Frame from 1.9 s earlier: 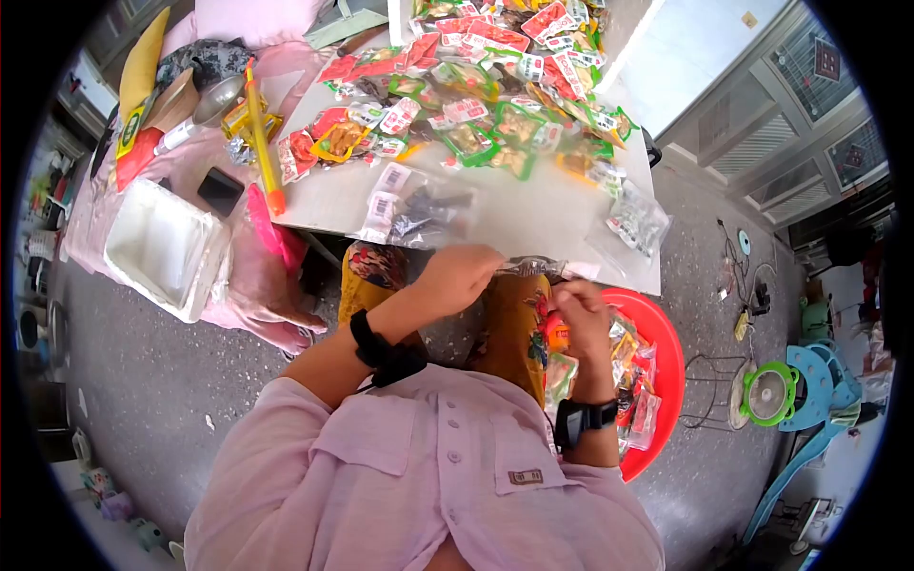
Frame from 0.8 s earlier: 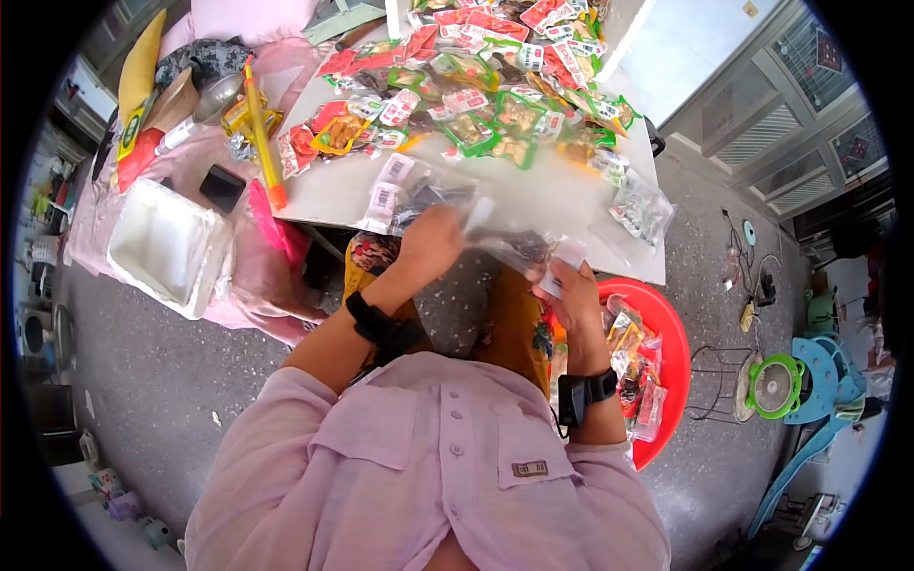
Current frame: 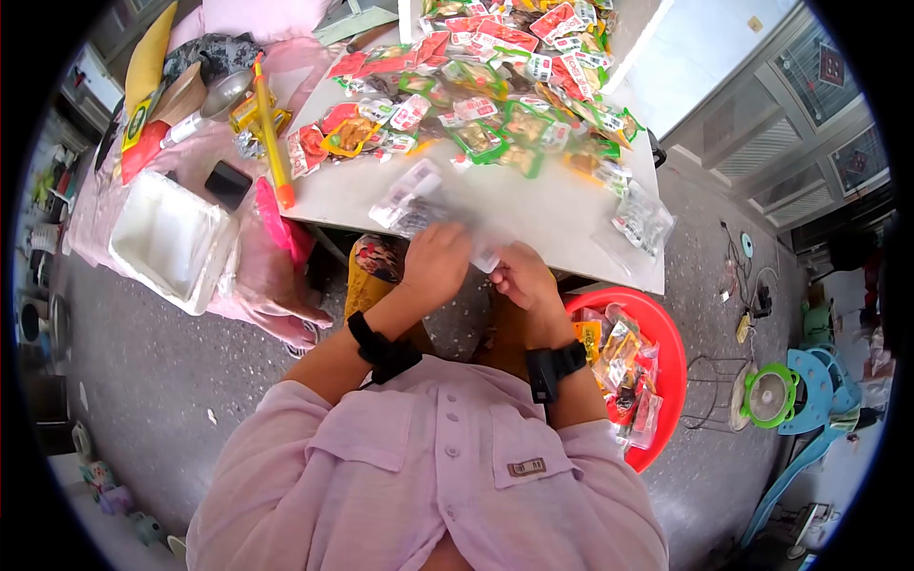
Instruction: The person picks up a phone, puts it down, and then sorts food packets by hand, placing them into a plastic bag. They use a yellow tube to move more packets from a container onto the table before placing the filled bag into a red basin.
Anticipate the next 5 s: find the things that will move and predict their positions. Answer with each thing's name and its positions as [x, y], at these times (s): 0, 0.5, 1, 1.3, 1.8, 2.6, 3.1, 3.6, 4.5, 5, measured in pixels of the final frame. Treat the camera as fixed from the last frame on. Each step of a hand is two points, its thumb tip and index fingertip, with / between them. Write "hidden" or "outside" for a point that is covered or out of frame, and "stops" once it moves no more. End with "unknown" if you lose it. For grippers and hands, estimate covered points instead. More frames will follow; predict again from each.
clear packet of dark food: [468, 243] [449, 217] [441, 207] hidden hidden hidden hidden hidden hidden hidden
clear plastic bag of dark packets: [421, 207] [430, 204] [435, 207] [449, 208] [500, 285] [527, 352] [648, 377] [610, 450] [633, 430] [633, 430]
clear plastic bag: hidden hidden hidden hidden hidden hidden hidden hidden [204, 245] [193, 219]
left hand: [464, 254]/[464, 246] [452, 263]/[452, 253] [438, 256]/[430, 242] [411, 212]/[409, 204] [466, 238]/[464, 242] [500, 353]/[506, 326] [445, 295]/[448, 273] [406, 282]/[406, 272] [193, 261]/[187, 259] [192, 229]/[194, 231]
right hand: [495, 247]/[494, 249] [478, 245]/[476, 246] [495, 225]/[496, 217] [500, 200]/[499, 198] [489, 300]/[506, 248] [534, 348]/[534, 341] [661, 413]/[659, 409] [630, 462]/[628, 464] [554, 278]/[556, 272] [540, 279]/[541, 273]

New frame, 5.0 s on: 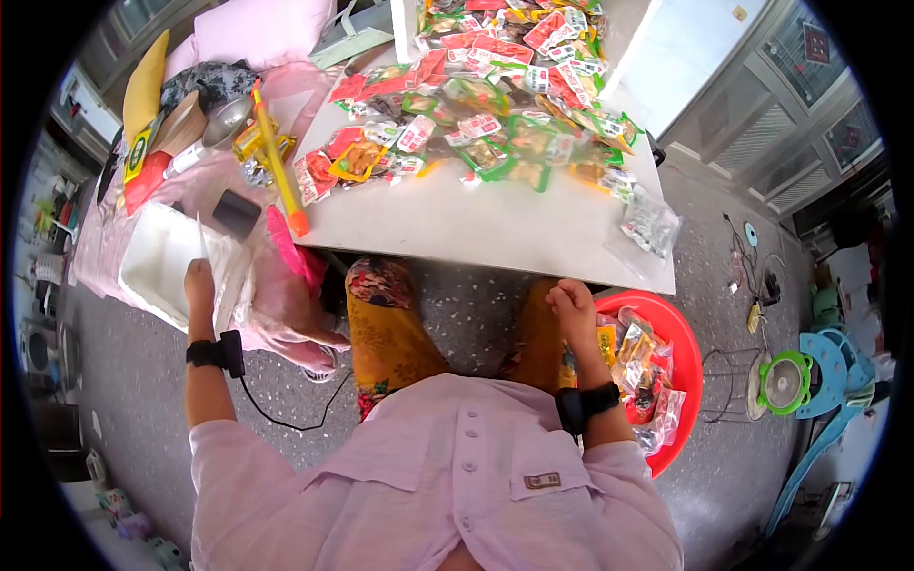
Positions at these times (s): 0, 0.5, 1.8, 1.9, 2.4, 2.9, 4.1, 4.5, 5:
clear plastic bag: [204, 250] [419, 200] [456, 202] [454, 201] [454, 191] [454, 188] [480, 214] [479, 207] [484, 213]
green snack packet: [527, 174] [527, 174] [527, 174] [527, 174] [527, 174] [527, 178] [551, 245] [541, 248] [514, 236]
left hand: [204, 260]/[206, 262] [431, 234]/[430, 234] [470, 234]/[469, 236] [464, 234]/[460, 232] [470, 240]/[466, 226] [472, 235]/[469, 228] [499, 248]/[497, 247] [495, 241]/[493, 239] [502, 248]/[503, 245]
right hand: [556, 291]/[556, 285] [509, 242]/[506, 237] [495, 228]/[489, 234] [495, 230]/[491, 237] [546, 186]/[556, 183] [539, 186]/[544, 187] [567, 247]/[566, 246] [556, 253]/[552, 246] [524, 243]/[522, 247]

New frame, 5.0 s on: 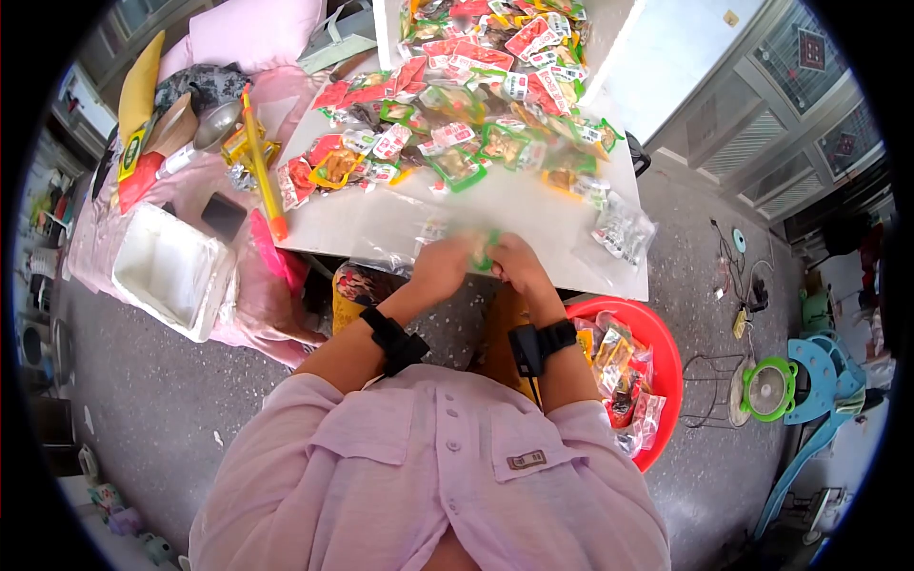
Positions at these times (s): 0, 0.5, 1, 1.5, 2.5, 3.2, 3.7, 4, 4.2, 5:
clear plastic bag: [407, 233] [410, 226] [393, 212] [414, 223] [414, 223] [412, 231] [405, 232] [396, 231] [394, 228] [393, 223]
green snack packet: [468, 246] [432, 221] [432, 223] [432, 223] [432, 223] [432, 223] [418, 226] [409, 224] [403, 218] [396, 211]
green snack packet: [457, 168] [457, 168] [457, 168] [450, 157] [489, 272] [507, 249] [474, 254] [439, 243] [420, 238] [392, 235]
left hand: [466, 255]/[466, 252] [458, 251]/[459, 249] [448, 204]/[449, 194] [456, 165]/[457, 161] [464, 263]/[471, 251] [443, 249]/[439, 251] [460, 256]/[457, 254] [450, 265]/[447, 263] [448, 263]/[446, 261] [446, 269]/[444, 269]
right hand: [489, 250]/[487, 253] [465, 236]/[460, 233] [486, 232]/[482, 232] [496, 230]/[496, 225] [507, 267]/[502, 258] [520, 255]/[517, 251] [476, 245]/[468, 238] [460, 246]/[454, 245] [451, 244]/[445, 245] [429, 243]/[428, 243]

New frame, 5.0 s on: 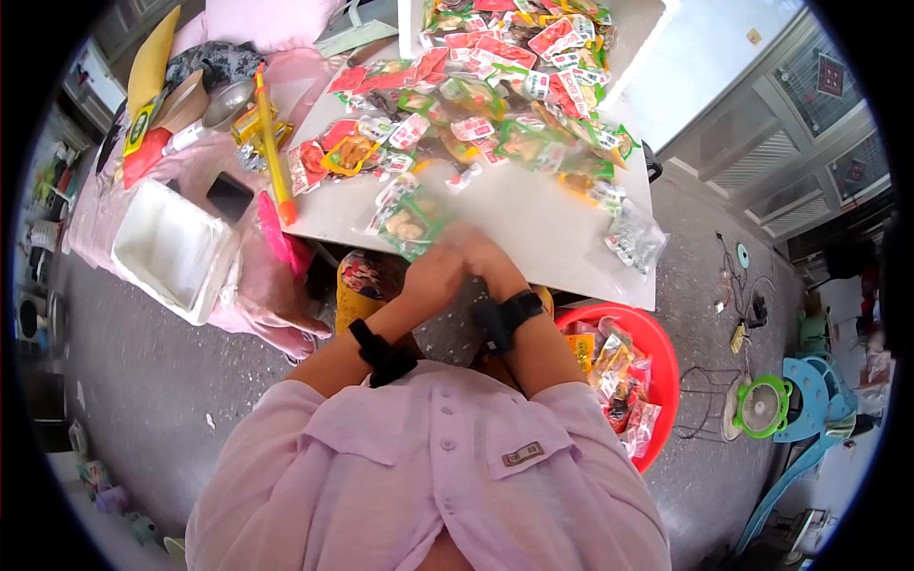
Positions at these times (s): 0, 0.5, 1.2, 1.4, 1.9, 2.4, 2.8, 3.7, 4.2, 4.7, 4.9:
green snack packet: [530, 147] [530, 147] [535, 202] [512, 247] [489, 338] [509, 285] [497, 262] [447, 232] [422, 223] [407, 223] [406, 219]
left hand: [460, 266]/[458, 266] [458, 272]/[454, 261] [478, 275]/[470, 237] [482, 272]/[477, 235] [468, 345]/[480, 327] [452, 270]/[444, 247] [447, 258]/[445, 254] [455, 266]/[459, 248] [449, 267]/[450, 260] [449, 275]/[448, 269] [449, 279]/[449, 271]
right hand: [443, 238]/[442, 237] [550, 176]/[553, 174] [551, 206]/[550, 196] [537, 243]/[529, 228] [511, 332]/[504, 313] [539, 284]/[535, 272] [522, 262]/[520, 249] [472, 236]/[468, 224] [461, 234]/[453, 237] [450, 232]/[443, 231] [440, 232]/[436, 230]

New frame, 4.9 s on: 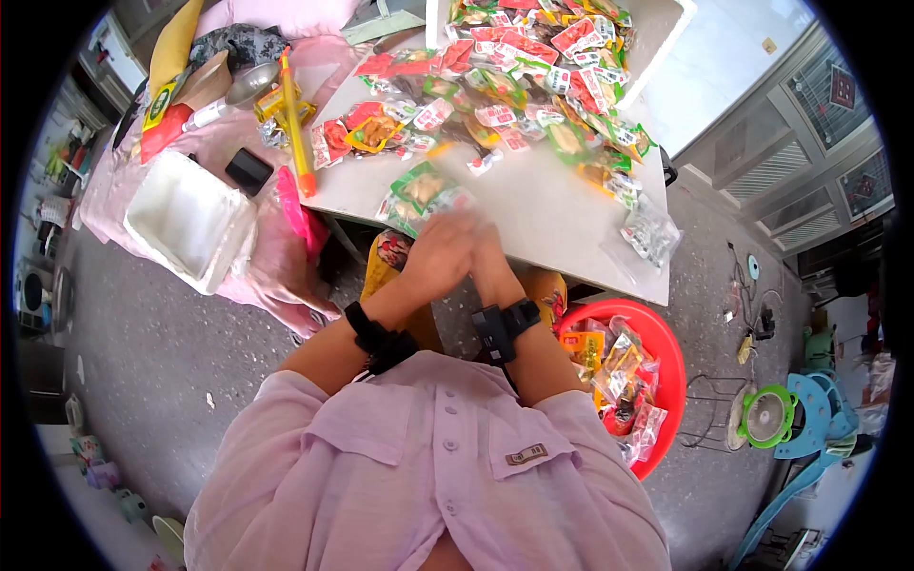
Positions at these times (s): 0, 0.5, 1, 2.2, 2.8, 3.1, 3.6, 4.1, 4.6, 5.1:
clear plastic bag: [426, 198] [432, 196] [480, 280] [622, 423] [633, 421] hidden hidden hidden hidden hidden
green snack packet: [428, 193] [432, 190] [475, 285] hidden hidden hidden hidden hidden hidden hidden
clear plastic bag: hidden hidden hidden hidden hidden hidden hidden [225, 233] [224, 227] [214, 210]
left hand: [468, 253]/[469, 243] [444, 250]/[455, 235] [458, 234]/[469, 228] [402, 263]/[404, 258] [393, 262]/[395, 254] [269, 233]/[263, 219] [214, 247]/[206, 240] [202, 244]/[196, 236] [200, 235]/[199, 238] [193, 216]/[195, 216]
right hand: [460, 210]/[456, 208] [512, 226]/[511, 221] [509, 270]/[516, 241] [643, 416]/[641, 421] [630, 335]/[630, 333] [570, 305]/[571, 301] [536, 297]/[537, 290] stops

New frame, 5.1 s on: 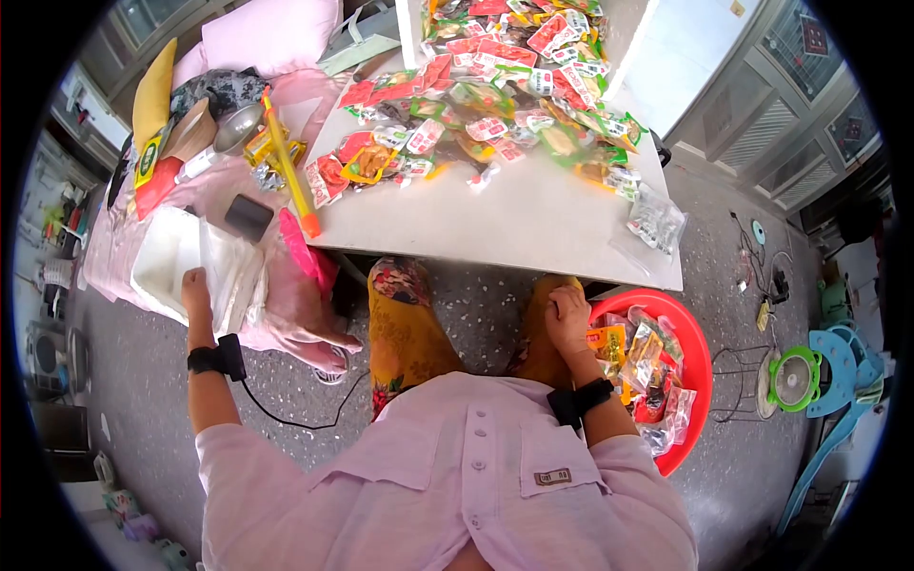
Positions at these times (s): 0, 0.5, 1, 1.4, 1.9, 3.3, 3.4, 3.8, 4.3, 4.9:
clear plastic bag: [220, 261] [395, 215] [453, 227] [456, 224] [465, 214] [420, 213] [418, 214] [427, 212] [426, 217] [436, 218]
clear packet of dark food: hidden hidden hidden hidden [465, 163] [450, 150] [449, 150] [498, 156] [532, 239] [484, 229]
left hand: [201, 270]/[202, 270] [405, 227]/[407, 230] [472, 247]/[468, 238] [485, 248]/[478, 233] [477, 230]/[473, 229] [470, 243]/[470, 226] [471, 242]/[468, 232] [475, 236]/[470, 239] [475, 232]/[470, 233] [490, 238]/[486, 237]
right hand: [554, 304]/[553, 297] [521, 256]/[520, 254] [492, 229]/[487, 230] [511, 226]/[508, 228] [523, 215]/[526, 214] [471, 175]/[474, 155] [470, 174]/[472, 156] [531, 175]/[528, 170] [563, 240]/[562, 229] [522, 226]/[524, 218]

